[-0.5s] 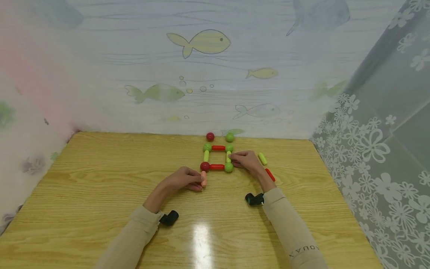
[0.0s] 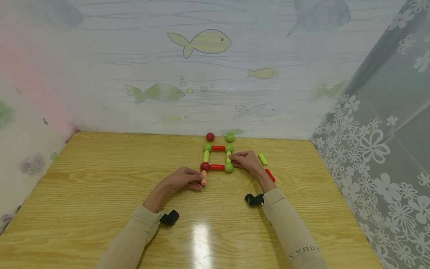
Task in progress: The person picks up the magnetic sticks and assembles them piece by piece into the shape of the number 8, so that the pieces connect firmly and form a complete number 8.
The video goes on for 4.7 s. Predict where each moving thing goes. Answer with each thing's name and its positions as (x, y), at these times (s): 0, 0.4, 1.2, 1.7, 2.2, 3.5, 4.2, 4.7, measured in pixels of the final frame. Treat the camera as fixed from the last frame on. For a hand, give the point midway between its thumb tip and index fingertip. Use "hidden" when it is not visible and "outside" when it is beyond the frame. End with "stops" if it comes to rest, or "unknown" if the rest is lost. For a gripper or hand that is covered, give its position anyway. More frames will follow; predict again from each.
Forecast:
dark red magnetic ball: (210, 137) (210, 137) (210, 137) (210, 137) (210, 137) (209, 143) (196, 148) (192, 166)
left hand: (201, 177) (201, 176) (183, 172) (176, 152) (185, 148) (210, 143) (197, 148) (193, 167)

